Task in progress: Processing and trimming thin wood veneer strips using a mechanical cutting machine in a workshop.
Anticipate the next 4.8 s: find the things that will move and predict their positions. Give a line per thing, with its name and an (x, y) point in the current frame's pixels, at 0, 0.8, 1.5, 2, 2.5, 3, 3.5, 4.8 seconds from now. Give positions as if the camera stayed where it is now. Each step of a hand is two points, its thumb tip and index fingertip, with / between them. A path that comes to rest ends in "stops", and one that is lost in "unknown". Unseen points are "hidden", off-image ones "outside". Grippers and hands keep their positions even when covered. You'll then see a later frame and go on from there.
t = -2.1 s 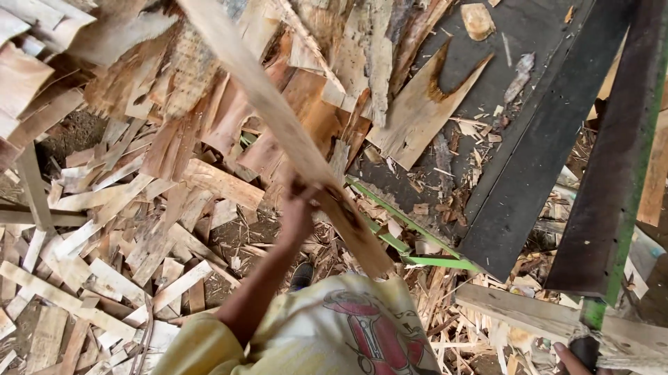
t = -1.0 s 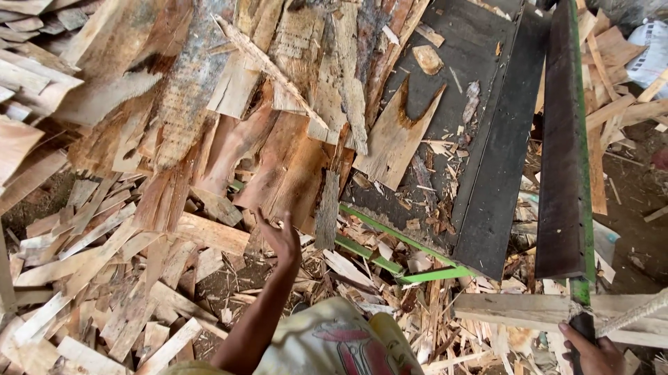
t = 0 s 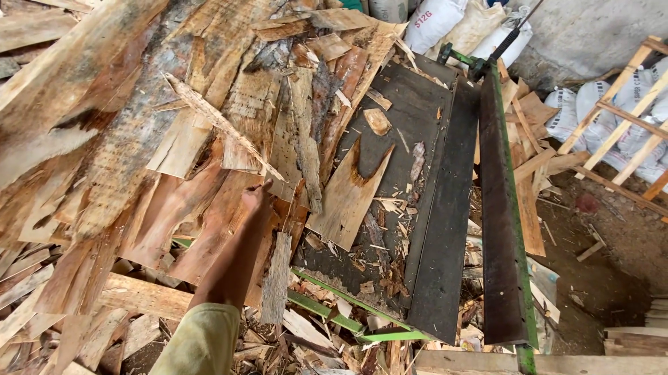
orange-tan veneer sheet with forked end: (228, 57) (228, 57) (228, 57) (228, 57) (228, 57) (228, 57) (228, 57) outside
green cutter blade lever with black handle: (503, 208) (502, 209) (415, 101) stops
left hand: (269, 182)/(261, 184) (281, 185)/(282, 180) (271, 238)/(255, 222) (264, 250)/(247, 238) (186, 206)/(186, 208) (177, 178)/(179, 180) (152, 164)/(155, 175) (177, 150)/(155, 134)
right hand: (501, 69)/(496, 43) (501, 49)/(508, 24) (510, 48)/(505, 35) (344, 313)/(345, 300) (275, 282)/(273, 273) (232, 244)/(236, 237) (199, 204)/(207, 200) (221, 93)/(240, 93)

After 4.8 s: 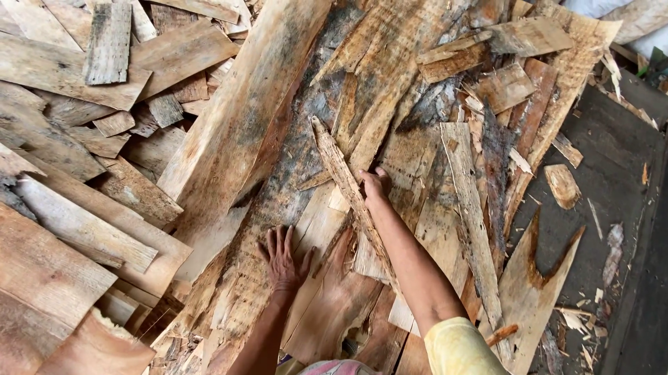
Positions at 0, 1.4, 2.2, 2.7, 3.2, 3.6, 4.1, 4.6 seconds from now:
orange-tan veneer sheet with forked end: (397, 63) (418, 208) (449, 242) (570, 305) (634, 301) (625, 303) stops
veneer sheet with grey-white patch: (433, 102) (433, 102) (433, 102) (433, 102) (433, 102) (433, 102) (433, 102) (429, 133)
narrow pointed bark strip: (352, 196) (352, 196) (352, 196) (352, 196) (352, 196) (352, 196) (403, 332) (457, 323)
left hand: (312, 249)/(289, 226) (326, 252)/(307, 233) (396, 261)/(393, 249) (565, 333)/(564, 328) (503, 349)/(494, 314) (375, 262)/(353, 240) (394, 217)/(376, 200) (392, 193)/(391, 196)
right hand: (360, 172)/(378, 168) outside/(439, 367) outside outside outside outside/(441, 363) outside outside

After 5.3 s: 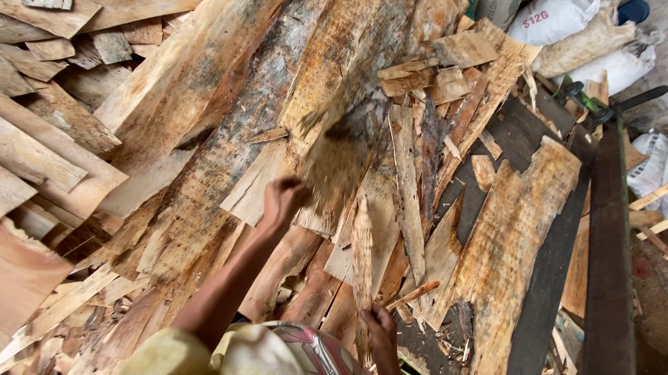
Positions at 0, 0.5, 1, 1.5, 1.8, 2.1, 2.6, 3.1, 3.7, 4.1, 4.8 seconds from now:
veneer sheet with grey-white patch: (360, 115) (330, 184) (333, 163) (426, 183) (456, 181) (445, 205) stops
wide veneer sheet with dark knot: (326, 73) (326, 73) (326, 73) (326, 73) (326, 73) (326, 73) (326, 73) (308, 78) (295, 139) (295, 151) (298, 238)
narrow pointed bark strip: (362, 266) hidden hidden hidden (353, 301) hidden hidden hidden hidden hidden hidden
left hand: (304, 185)/(308, 187) (242, 305)/(246, 302) (268, 298)/(267, 304) (310, 307)/(315, 292) (250, 240)/(221, 214) (244, 221)/(212, 196) (223, 261)/(219, 239) (242, 240)/(246, 226) (256, 211)/(271, 207) (265, 251)/(273, 254) (280, 354)/(285, 353)
right hand: (363, 309)/(363, 306) (330, 260)/(327, 248) (312, 256)/(331, 236) (400, 293)/(421, 276) (425, 277)/(438, 271) (299, 269)/(320, 241) (279, 236)/(292, 206) (306, 212)/(309, 208) (250, 318)/(258, 309) (307, 308)/(339, 290) outside

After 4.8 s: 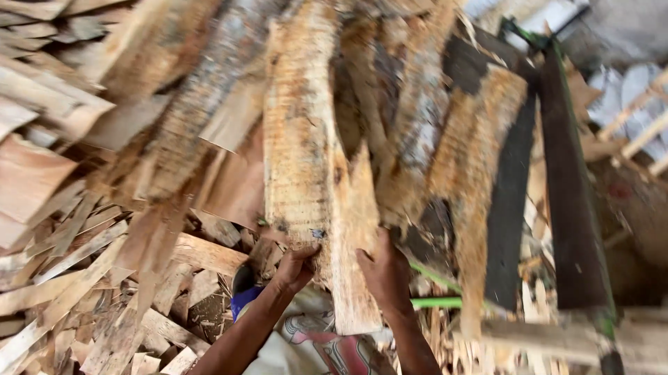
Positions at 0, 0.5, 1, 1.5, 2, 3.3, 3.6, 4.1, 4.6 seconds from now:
orange-tan veneer sheet with forked end: (475, 156) (475, 156) (475, 153) (490, 187) (475, 201) (485, 184) (485, 180) (478, 174) (477, 178)
wide veneer sheet with dark knot: (311, 156) (330, 143) (326, 147) stops
green cutter blade lever with black handle: (572, 182) (572, 182) (572, 182) (572, 182) (572, 182) (603, 202) (586, 197) (570, 195) (567, 207)
left hand: (316, 247)/(320, 247) (312, 244)/(316, 240) (335, 267)/(332, 245) (422, 261)/(423, 264) (451, 270)/(441, 266) (475, 227)/(469, 226) (476, 222)/(471, 219) (468, 221)/(460, 218) (467, 219)/(464, 220)
right hand: (358, 251)/(382, 229) (383, 279)/(404, 263) (452, 329)/(476, 336) (512, 372)/(511, 362) outside (611, 364)/(605, 357) (592, 354)/(586, 356) (589, 352)/(568, 345) (569, 362)/(554, 353)

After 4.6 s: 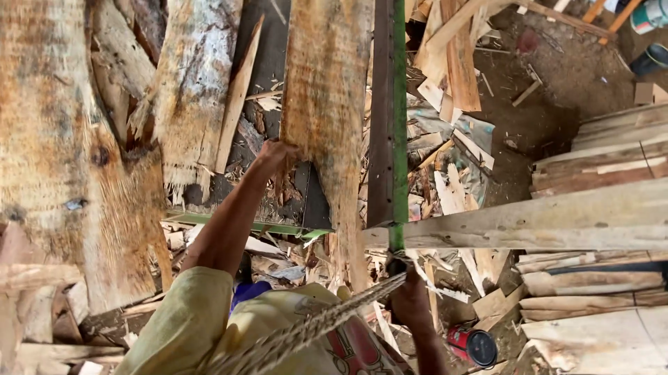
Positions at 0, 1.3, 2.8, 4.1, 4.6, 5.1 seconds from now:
orange-tan veneer sheet with forked end: (326, 83) (323, 91) (213, 89) (172, 161) (184, 158) (192, 113)
green cutter blade lever with black handle: (388, 99) (403, 113) (413, 112) (405, 114) stops
left hand: (297, 146)/(298, 148) (290, 148)/(289, 146) (248, 161)/(249, 161) (242, 186)/(241, 178) (206, 186)/(206, 179) (228, 151)/(232, 150)
right hand: (399, 273)/(390, 267) (369, 262)/(370, 266) (445, 272)/(429, 257) (400, 270)/(407, 249) (402, 268)/(408, 252) (399, 270)/(408, 259)

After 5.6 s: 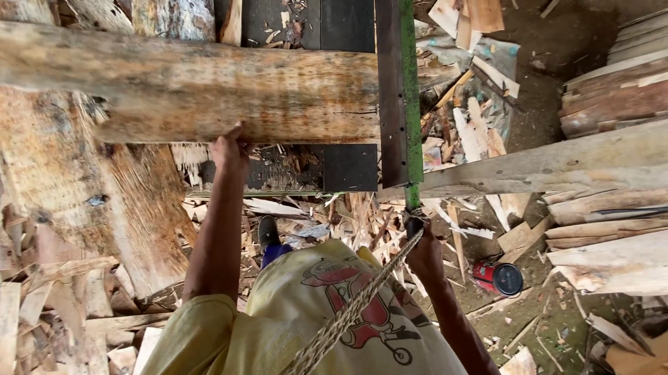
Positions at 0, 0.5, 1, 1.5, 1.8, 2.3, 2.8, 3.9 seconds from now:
orange-tan veneer sheet with forked end: (198, 92) (195, 85) (199, 70) (164, 97) (216, 98) (215, 97) (236, 133) (204, 160)
green cutter blade lever with black handle: (397, 78) (397, 72) (422, 49) (371, 49) (397, 24) (399, 4) (401, 23) (384, 18)
left hand: (242, 127)/(241, 124) (243, 124)/(245, 124) (243, 120)/(244, 124) (220, 133)/(219, 134) (209, 139)/(202, 140) (190, 156)/(167, 150) (253, 251)/(249, 247) (241, 265)/(238, 261)
right hand: (404, 239)/(418, 222) (408, 236)/(423, 216) (420, 237)/(433, 214) (386, 235)/(392, 217) (407, 231)/(419, 210) (410, 233)/(423, 216) (417, 240)/(423, 233) (407, 242)/(411, 231)

